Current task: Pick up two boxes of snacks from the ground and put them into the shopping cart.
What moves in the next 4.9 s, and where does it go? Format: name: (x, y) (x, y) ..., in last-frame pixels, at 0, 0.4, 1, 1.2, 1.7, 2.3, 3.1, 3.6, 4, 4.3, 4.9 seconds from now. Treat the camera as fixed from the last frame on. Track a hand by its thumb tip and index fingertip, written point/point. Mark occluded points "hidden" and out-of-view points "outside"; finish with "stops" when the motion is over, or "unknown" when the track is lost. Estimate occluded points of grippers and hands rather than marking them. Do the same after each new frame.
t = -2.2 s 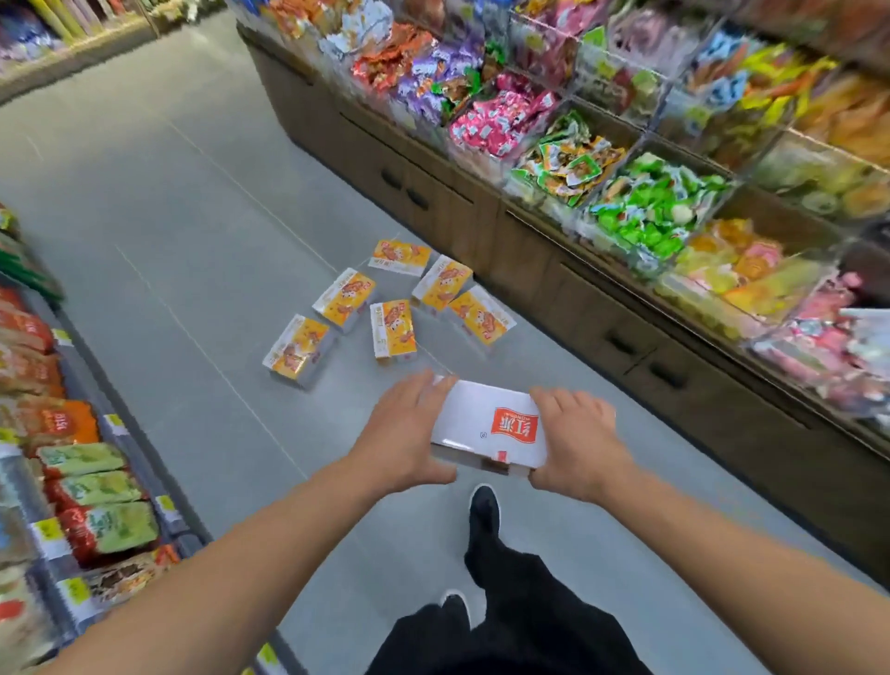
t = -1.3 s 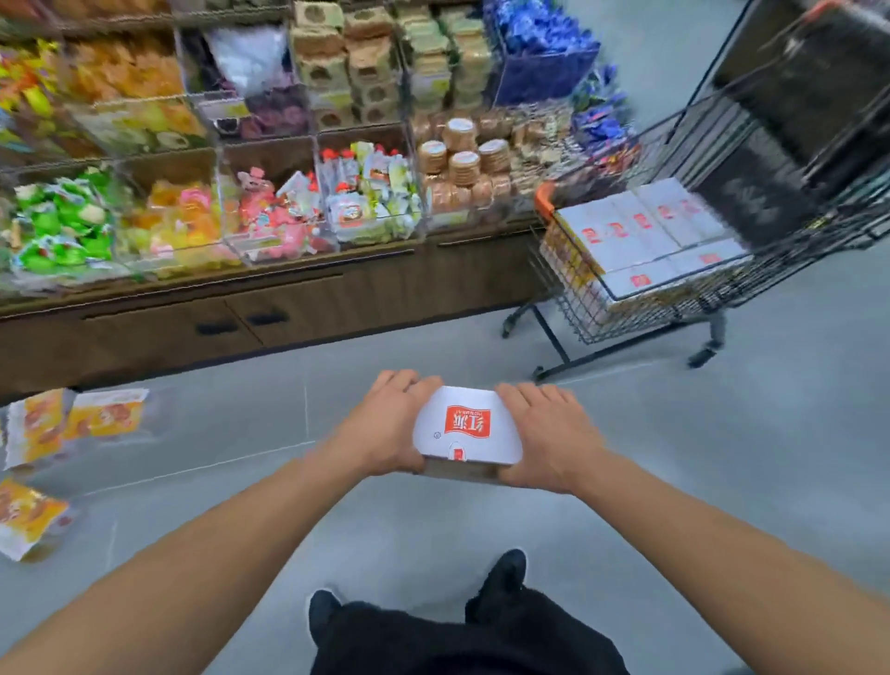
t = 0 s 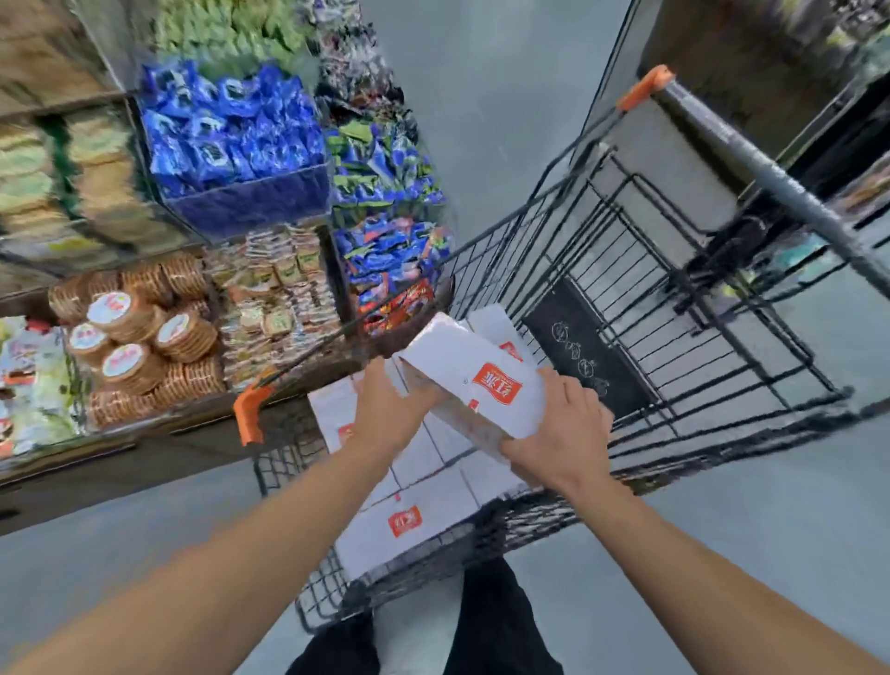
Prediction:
yellow and white snack box: (473, 381) (509, 337) (513, 331) stops
left hand: (448, 380)/(404, 357) (522, 334)/(497, 309) (502, 341)/(484, 325) (432, 399)/(414, 375) outside outside outside outside outside outside outside
right hand: (488, 430)/(540, 369) (522, 363)/(562, 334) (509, 383)/(518, 327) (446, 412)/(443, 365) outside outside outside outside outside outside outside

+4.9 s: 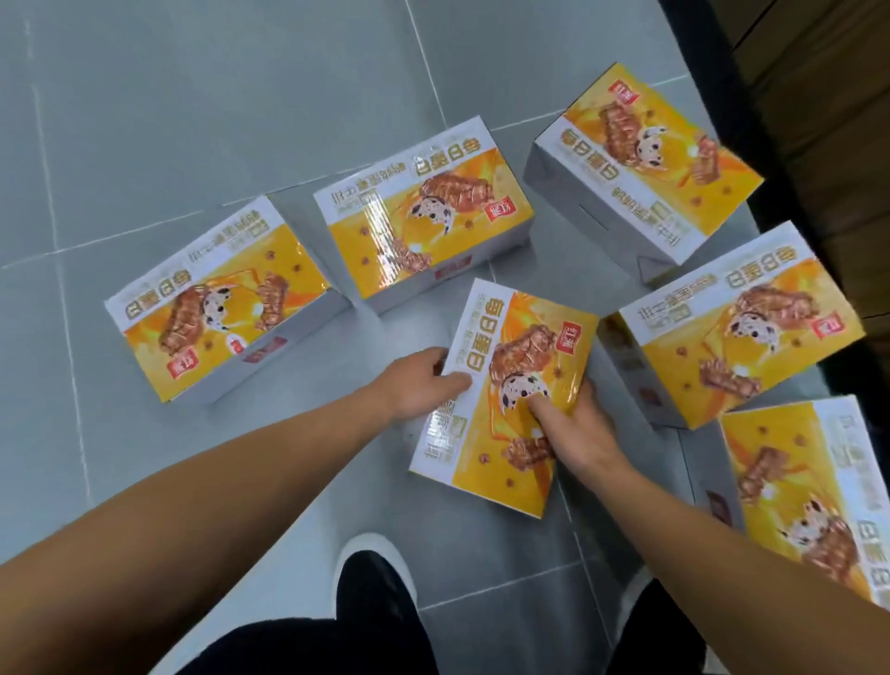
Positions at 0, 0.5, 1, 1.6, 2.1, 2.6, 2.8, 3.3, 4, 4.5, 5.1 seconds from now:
yellow and white snack box: (503, 397) (505, 362) hidden hidden hidden hidden hidden hidden hidden hidden hidden
left hand: (468, 375)/(460, 363) (401, 364)/(439, 362) unknown
right hand: (530, 395)/(557, 374) (557, 371)/(610, 286) unknown

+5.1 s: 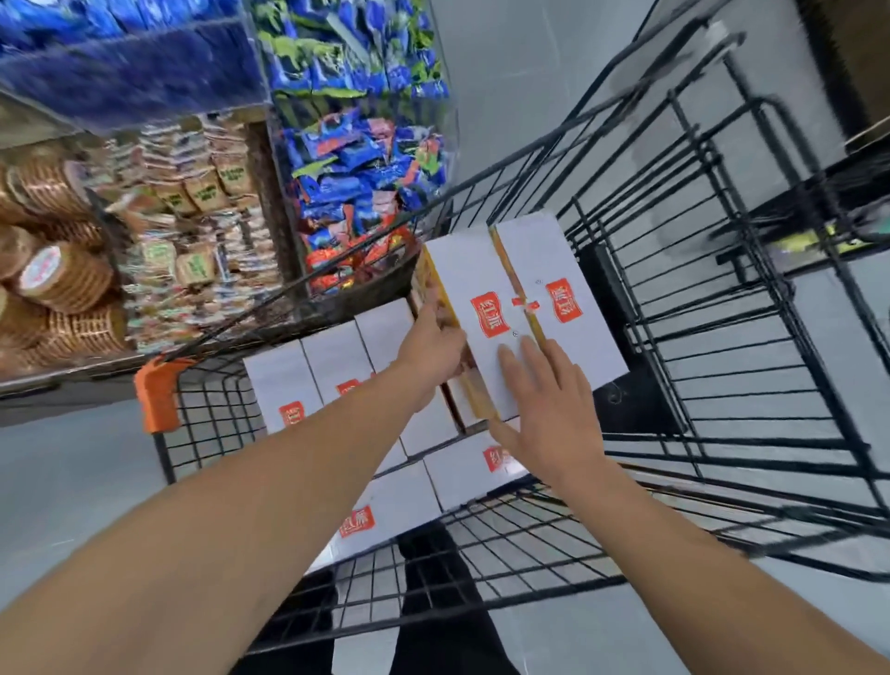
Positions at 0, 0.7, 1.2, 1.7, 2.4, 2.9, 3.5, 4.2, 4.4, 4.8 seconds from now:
left hand: (469, 336)/(453, 299) (269, 429)/(259, 390) outside outside outside outside outside outside outside outside
right hand: (490, 418)/(508, 347) (298, 476)/(297, 396) outside outside outside outside outside outside outside outside

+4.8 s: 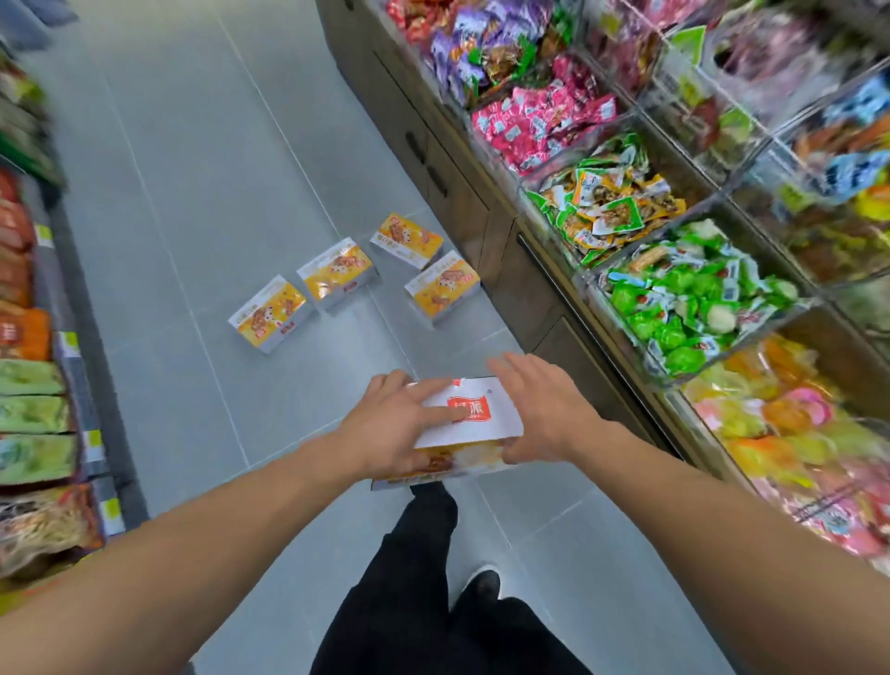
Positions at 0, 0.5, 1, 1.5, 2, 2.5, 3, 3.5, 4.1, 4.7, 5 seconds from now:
yellow and white snack box: (452, 429) (520, 660) outside outside hidden hidden outside outside outside outside outside
left hand: (439, 462)/(468, 414) outside/(530, 588) outside outside unknown
right hand: (495, 452)/(492, 359) outside/(565, 612) outside outside unknown

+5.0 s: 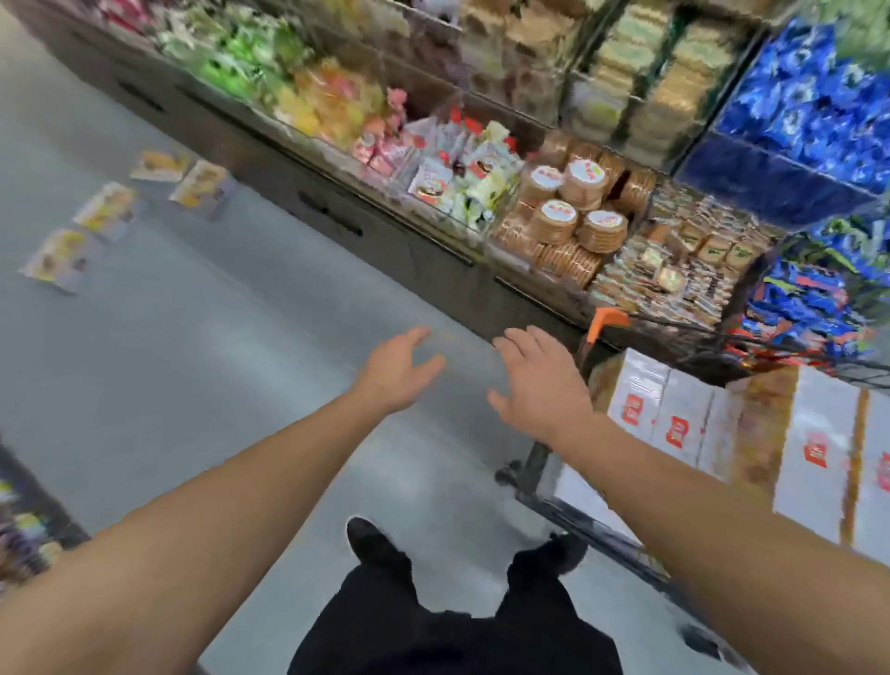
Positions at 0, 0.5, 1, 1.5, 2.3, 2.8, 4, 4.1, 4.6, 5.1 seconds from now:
yellow and white snack box: (61, 259) (61, 259) (61, 259) (61, 259) (61, 259) (61, 259) outside outside outside outside
left hand: (440, 359)/(428, 328) (24, 330)/(14, 308) outside outside outside outside outside outside outside outside
right hand: (487, 391)/(498, 341) (128, 304)/(145, 271) outside outside outside (23, 211)/(34, 206) outside outside outside outside

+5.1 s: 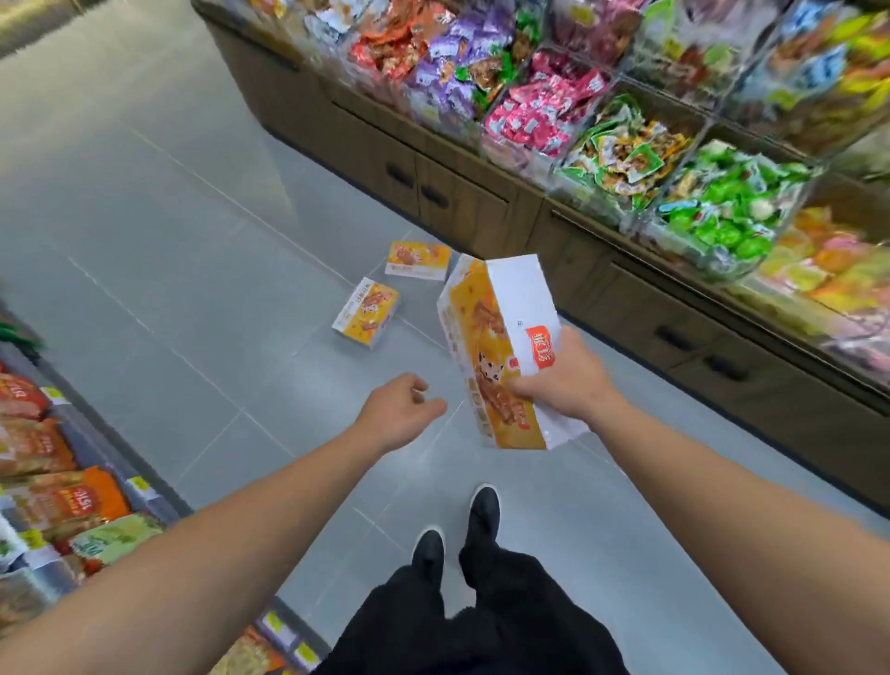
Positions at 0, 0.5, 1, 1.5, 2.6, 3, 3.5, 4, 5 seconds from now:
yellow and white snack box: (509, 351) (712, 608) outside outside outside outside outside outside hidden
left hand: (444, 401)/(427, 396) (643, 591)/(690, 494) outside outside outside outside outside outside outside
right hand: (496, 380)/(532, 351) (691, 640)/(711, 539) outside outside outside outside outside outside outside

